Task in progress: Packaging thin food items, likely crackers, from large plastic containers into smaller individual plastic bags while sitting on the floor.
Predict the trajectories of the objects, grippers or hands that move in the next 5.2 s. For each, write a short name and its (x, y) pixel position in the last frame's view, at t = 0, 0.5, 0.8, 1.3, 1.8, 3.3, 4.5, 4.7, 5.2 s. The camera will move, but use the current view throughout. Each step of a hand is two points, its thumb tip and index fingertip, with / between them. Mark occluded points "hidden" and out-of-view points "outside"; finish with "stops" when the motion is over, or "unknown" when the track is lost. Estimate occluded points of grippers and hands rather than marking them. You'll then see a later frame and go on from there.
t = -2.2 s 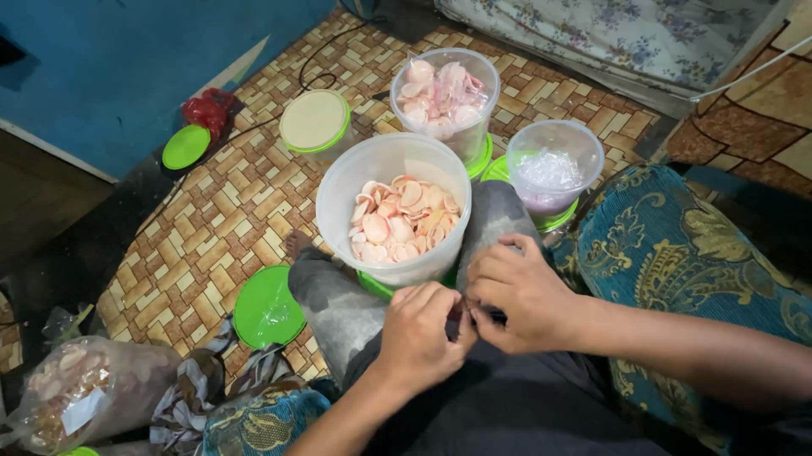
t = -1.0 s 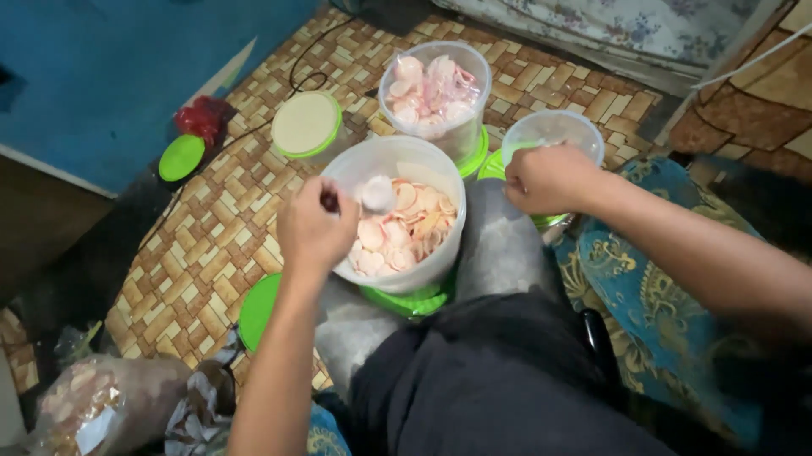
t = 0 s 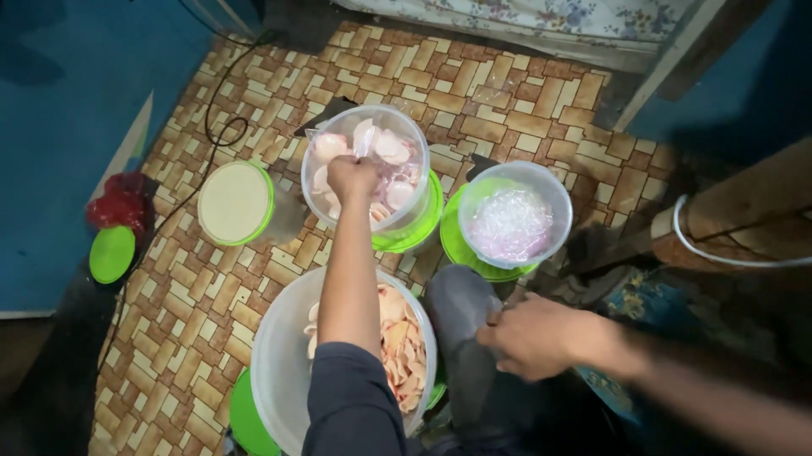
small clear plastic bag: hidden hidden hidden hidden hidden (441, 333) (360, 419) (362, 412) (368, 432)
left hand: (364, 166)/(366, 164) (415, 168)/(407, 143) (420, 148)/(412, 113) (407, 160)/(407, 133) (470, 165)/(490, 162) (421, 331)/(423, 287) (332, 432)/(337, 423) (363, 433)/(354, 441) (371, 436)/(372, 429)
right hand: (501, 368)/(484, 341) (500, 372)/(485, 344) (498, 373)/(478, 343) (501, 371)/(484, 345) (509, 376)/(525, 373) (438, 350)/(427, 308) (376, 404)/(380, 411) (377, 404)/(374, 403) (381, 434)/(385, 425)

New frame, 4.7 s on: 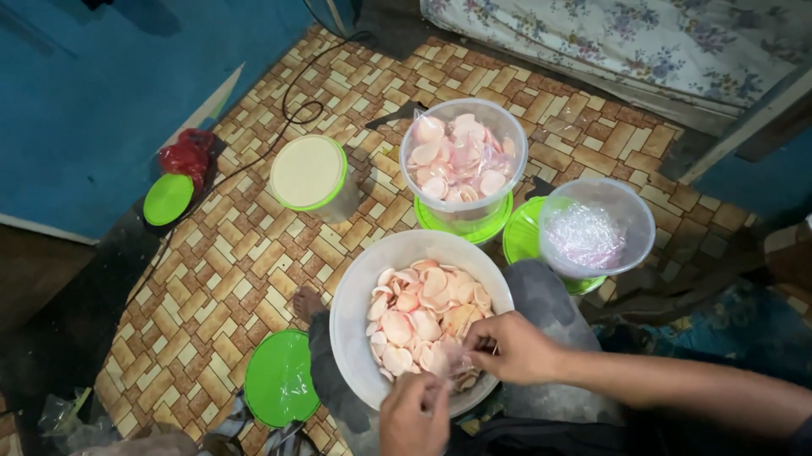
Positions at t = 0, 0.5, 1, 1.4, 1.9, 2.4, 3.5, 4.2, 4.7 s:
small clear plastic bag: (450, 364) (455, 383) (457, 379) (457, 383) (425, 379) (342, 368) (350, 366) (355, 369) (349, 362)
pale round cracker: hidden hidden hidden hidden hidden hidden (377, 327) (339, 373) hidden
left hand: (449, 383)/(438, 389) (461, 385)/(458, 382) (443, 398)/(435, 417) (471, 402)/(451, 372) (417, 381)/(404, 363) (340, 372)/(326, 339) (344, 378)/(330, 358) (362, 381)/(333, 359) (350, 370)/(333, 361)
right hand: (467, 358)/(464, 357) (466, 388)/(472, 381) (475, 373)/(489, 374) (466, 395)/(474, 389) (471, 370)/(463, 360) (432, 309)/(429, 303) (390, 333)/(393, 330) (346, 376)/(354, 380) (351, 377)/(324, 342)

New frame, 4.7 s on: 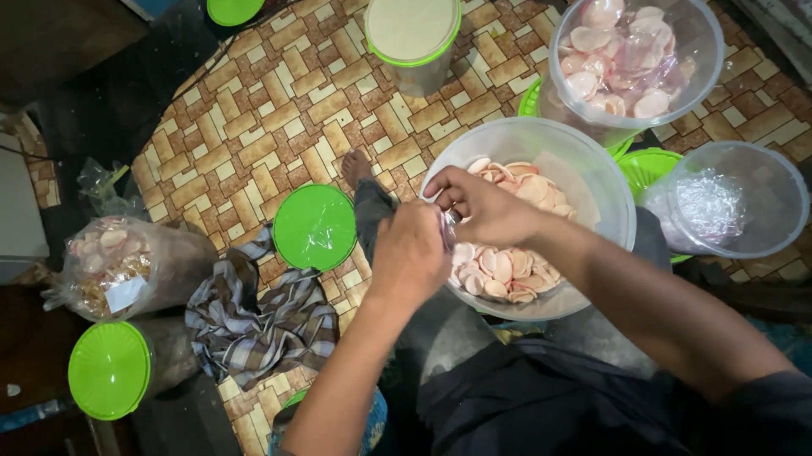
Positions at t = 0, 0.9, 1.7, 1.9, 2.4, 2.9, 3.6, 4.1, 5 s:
small clear plastic bag: (449, 225) (429, 220) (443, 223) (445, 224) (439, 224) (439, 221) (454, 238) (444, 225) (428, 216)
pale round cracker: hidden (483, 198) (448, 214) (448, 214) (449, 215) hidden hidden hidden hidden
left hand: (446, 234)/(435, 217) (440, 230)/(414, 191) (459, 235)/(438, 194) (459, 236)/(442, 195) (459, 238)/(438, 188) (461, 255)/(428, 183) (449, 214)/(447, 207) (451, 216)/(435, 194) (411, 197)/(414, 186)
right hand: (447, 240)/(427, 196) (496, 205)/(501, 173) (457, 222)/(462, 209) (449, 228)/(447, 217) (453, 239)/(457, 198) (461, 225)/(460, 195) (465, 223)/(463, 210) (468, 214)/(467, 206) (487, 257)/(480, 251)

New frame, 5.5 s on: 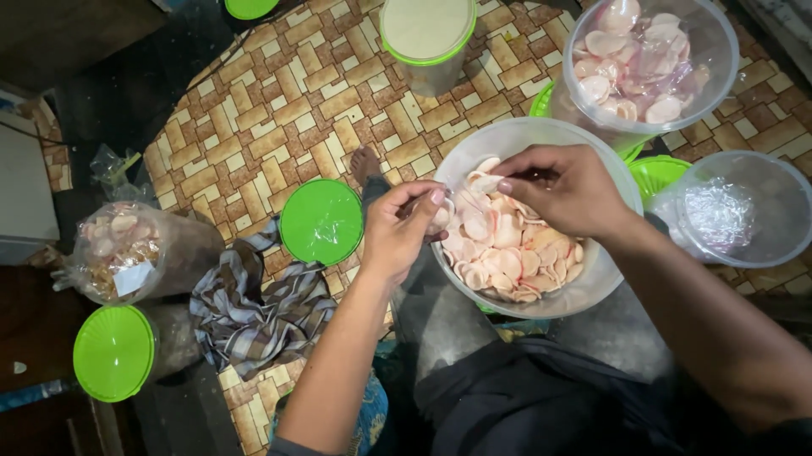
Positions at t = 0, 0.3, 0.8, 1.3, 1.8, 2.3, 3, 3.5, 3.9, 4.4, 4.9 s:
small clear plastic bag: (449, 206) (452, 209) (449, 206) (452, 210) (475, 214) (477, 221) (460, 237) (466, 238) (474, 232) (479, 233) (657, 50)
pale round cracker: (486, 182) (466, 194) (450, 205) (454, 208) hidden hidden hidden hidden hidden hidden hidden
left hand: (433, 186)/(434, 180) (444, 191)/(443, 185) (426, 184)/(427, 176) (440, 190)/(440, 181) (460, 206)/(454, 194) (468, 213)/(465, 204) (470, 233)/(467, 229) (470, 239)/(466, 238) (464, 237)/(460, 236) (458, 236)/(454, 233) (471, 262)/(470, 231)
right hand: (498, 184)/(496, 165) (479, 199)/(478, 176) (461, 231)/(465, 200) (470, 215)/(471, 202) (494, 202)/(487, 188) (496, 208)/(496, 172) (483, 228)/(486, 215) (487, 236)/(492, 222) (510, 220)/(523, 199) (516, 220)/(535, 202) (710, 47)/(705, 44)

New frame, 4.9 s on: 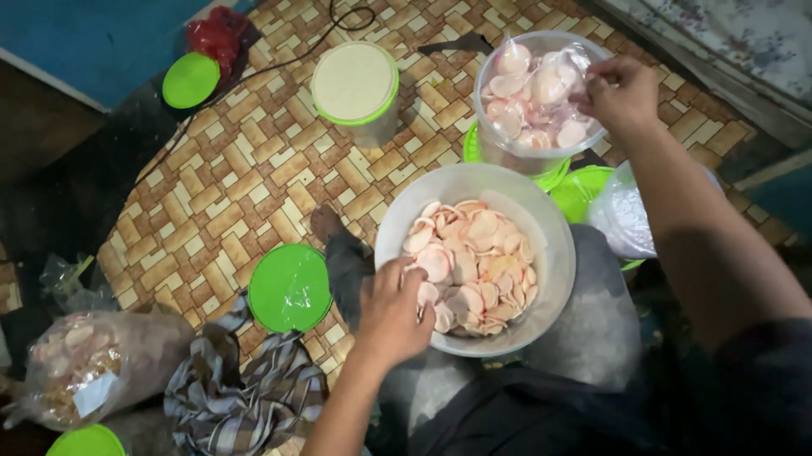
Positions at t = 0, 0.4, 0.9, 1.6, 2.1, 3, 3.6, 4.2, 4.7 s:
small clear plastic bag: (556, 81) (554, 89) (547, 104) (549, 104) (549, 104) hidden hidden hidden hidden
small clear plastic bag: hidden hidden hidden (633, 209) (667, 200) (808, 82) (657, 136) (478, 225) (441, 257)
left hand: (429, 308)/(422, 278) (436, 311)/(429, 288) (437, 312)/(431, 285) (435, 310)/(432, 285) (448, 306)/(441, 278) (636, 196)/(639, 177) (645, 167)/(590, 121) (456, 232)/(398, 205) (437, 251)/(437, 249)
right hand: (592, 77)/(588, 75) (566, 79)/(567, 52) (538, 97)/(561, 66) (631, 224)/(672, 196) (695, 201)/(686, 192) outside (726, 121)/(710, 112) (519, 229)/(516, 225) (450, 267)/(454, 257)

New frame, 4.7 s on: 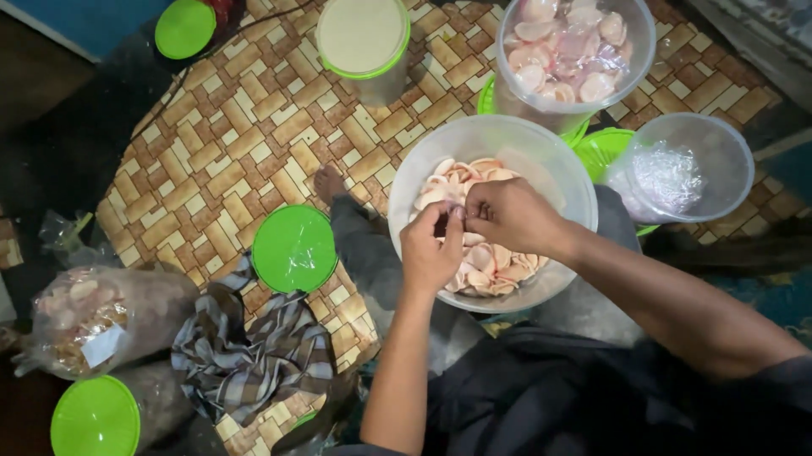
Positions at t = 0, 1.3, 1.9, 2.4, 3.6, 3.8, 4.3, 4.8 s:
small clear plastic bag: (459, 215) (431, 228) (434, 223) (430, 227) (426, 227) (444, 230) (452, 250) (457, 263)
large pink-edged cracker: hidden hidden (457, 208) (434, 227) (431, 218) (438, 225) (444, 252) (452, 284)
large pale oval cracker: hidden hidden hidden hidden (483, 177) (469, 214) (452, 242) (463, 249)
left hand: (456, 209)/(456, 207) (443, 221)/(411, 211) (446, 228)/(416, 205) (444, 229)/(420, 211) (451, 224)/(409, 213) (460, 236)/(422, 217) (487, 266)/(441, 207) (439, 219)/(440, 214)
right hand: (467, 226)/(472, 216) (473, 238)/(471, 221) (479, 207)/(476, 180) (433, 229)/(432, 222) (503, 169)/(507, 140) (488, 210)/(488, 187) (460, 225)/(455, 219) (474, 268)/(461, 216)

